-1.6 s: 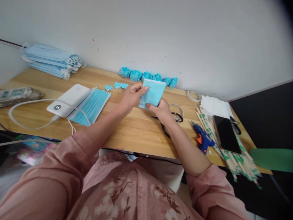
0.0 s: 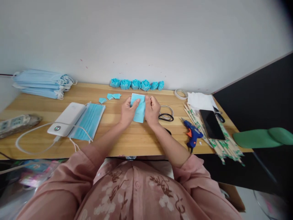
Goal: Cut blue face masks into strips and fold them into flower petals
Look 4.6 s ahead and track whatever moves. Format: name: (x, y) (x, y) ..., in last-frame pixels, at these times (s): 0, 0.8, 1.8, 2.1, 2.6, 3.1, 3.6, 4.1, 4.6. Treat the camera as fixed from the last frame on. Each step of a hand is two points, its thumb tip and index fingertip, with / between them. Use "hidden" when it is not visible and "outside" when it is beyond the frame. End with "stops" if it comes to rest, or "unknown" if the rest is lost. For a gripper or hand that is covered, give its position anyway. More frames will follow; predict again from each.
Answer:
folded blue mask fabric: (139, 108) (136, 105) (127, 100) (135, 106) (140, 114) (138, 108) (127, 101) (120, 96) (115, 95)
black-handled scissors: (163, 121) (163, 121) (163, 121) (163, 121) (163, 121) (163, 121) (160, 123) (155, 110) (139, 115)
left hand: (140, 99)/(137, 103) (135, 97)/(134, 101) (124, 91)/(124, 97) (133, 96)/(132, 100) (142, 105)/(137, 110) (140, 102)/(137, 105) (126, 94)/(126, 95) (116, 89)/(117, 92) (111, 87)/(113, 91)
right hand: (146, 96)/(147, 106) (138, 100)/(142, 109) (143, 98)/(141, 106) (137, 101)/(141, 108) (141, 101)/(141, 102) (156, 92)/(155, 97) (162, 128)/(156, 120) (151, 113)/(148, 102) (140, 108)/(129, 116)

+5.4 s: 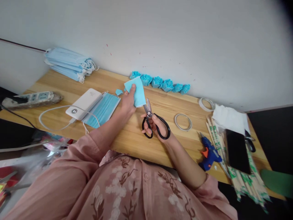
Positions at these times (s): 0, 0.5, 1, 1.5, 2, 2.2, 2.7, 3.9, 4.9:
folded blue mask fabric: (137, 91) (139, 93) (138, 93) (138, 92) (139, 92) (141, 94) (142, 94) (141, 94) (145, 97)
left hand: (134, 83)/(135, 87) (136, 85)/(137, 88) (136, 84)/(136, 88) (134, 84)/(137, 87) (137, 85)/(138, 87) (139, 86)/(140, 88) (140, 87)/(142, 89) (139, 86)/(138, 88) (141, 90)/(143, 92)
right hand: (152, 114)/(141, 116) (153, 114)/(143, 115) (152, 113)/(143, 116) (151, 113)/(142, 117) (154, 115)/(144, 108) (154, 114)/(144, 107) (154, 113)/(145, 105) (156, 111)/(146, 103) (157, 111)/(149, 103)

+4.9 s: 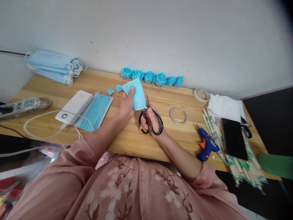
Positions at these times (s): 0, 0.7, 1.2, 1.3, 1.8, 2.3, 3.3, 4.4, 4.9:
left hand: (132, 87)/(134, 89) (131, 87)/(133, 88) (132, 86)/(134, 89) (132, 86)/(134, 89) (136, 86)/(136, 89) (137, 87)/(138, 91) (138, 89)/(139, 92) (138, 88)/(139, 92) (140, 88)/(140, 93)
right hand: (149, 107)/(142, 100) (147, 108)/(142, 99) (154, 106)/(138, 103) (153, 106)/(139, 104) (152, 105)/(140, 101) (152, 105)/(140, 103) (154, 105)/(143, 100) (151, 106)/(145, 97) (157, 105)/(141, 104)

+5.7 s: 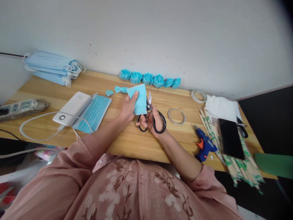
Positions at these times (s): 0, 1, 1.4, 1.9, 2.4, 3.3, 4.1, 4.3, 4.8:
folded blue mask fabric: (139, 99) (139, 99) (138, 98) (138, 98) (139, 100) (141, 102) (143, 104) stops
black-handled scissors: (151, 114) (150, 114) (150, 114) (150, 114) (153, 112) (153, 112) (155, 112) stops
right hand: (155, 105)/(141, 102) (151, 105)/(143, 99) (151, 106)/(143, 99) (154, 106)/(142, 100) (156, 104)/(144, 99) (154, 104)/(146, 99) (158, 103)/(147, 99) (156, 103)/(148, 100) (155, 103)/(149, 107)

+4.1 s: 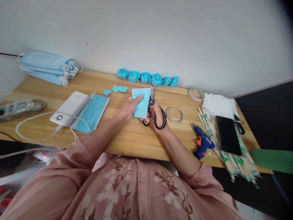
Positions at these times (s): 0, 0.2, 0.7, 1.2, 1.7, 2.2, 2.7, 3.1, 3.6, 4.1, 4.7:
folded blue mask fabric: (141, 103) (142, 103) (142, 102) (132, 93) (132, 93) (136, 98) (143, 107) (152, 100) (153, 97) stops
black-handled scissors: (153, 110) (153, 110) (154, 109) (172, 101) (164, 127) stops
left hand: (145, 94)/(145, 100) (146, 94)/(146, 100) (145, 95)/(144, 100) (130, 86)/(130, 86) (131, 86)/(131, 87) (138, 89)/(138, 92) (150, 100)/(145, 105) (149, 100)/(143, 105) (145, 95)/(141, 100) stops
right hand: (156, 101)/(145, 97) (153, 101)/(146, 99) (153, 101)/(147, 105) (176, 92)/(161, 91) (161, 128)/(163, 119) (170, 115)/(168, 108) (146, 98)/(145, 92) (165, 90)/(163, 96) (167, 88)/(165, 96) (168, 88)/(166, 97) (165, 90)/(164, 96)

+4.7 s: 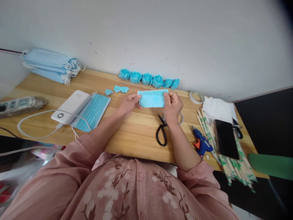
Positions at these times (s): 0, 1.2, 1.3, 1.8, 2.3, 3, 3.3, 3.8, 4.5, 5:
folded blue mask fabric: (152, 99) (153, 99) (153, 99) (151, 99) (150, 107) (142, 103) (141, 102) (137, 98) (138, 101) (143, 102)
blue mask fabric strip: hidden hidden hidden hidden hidden hidden (144, 104) (169, 88) (148, 118) (148, 118)
left hand: (145, 94)/(142, 101) (144, 93)/(142, 98) (144, 93)/(142, 97) (141, 93)/(141, 97) (143, 94)/(144, 92) (144, 97)/(142, 97) (142, 95)/(140, 96) (139, 94)/(138, 93) (140, 94)/(142, 94) (145, 97)/(148, 97)
right hand: (166, 92)/(164, 98) (167, 90)/(167, 100) (168, 89)/(166, 99) (165, 91)/(165, 101) (156, 99)/(158, 105) (161, 93)/(152, 96) (147, 104)/(150, 90) (178, 89)/(175, 91) (140, 110)/(137, 110) (149, 101)/(148, 102)

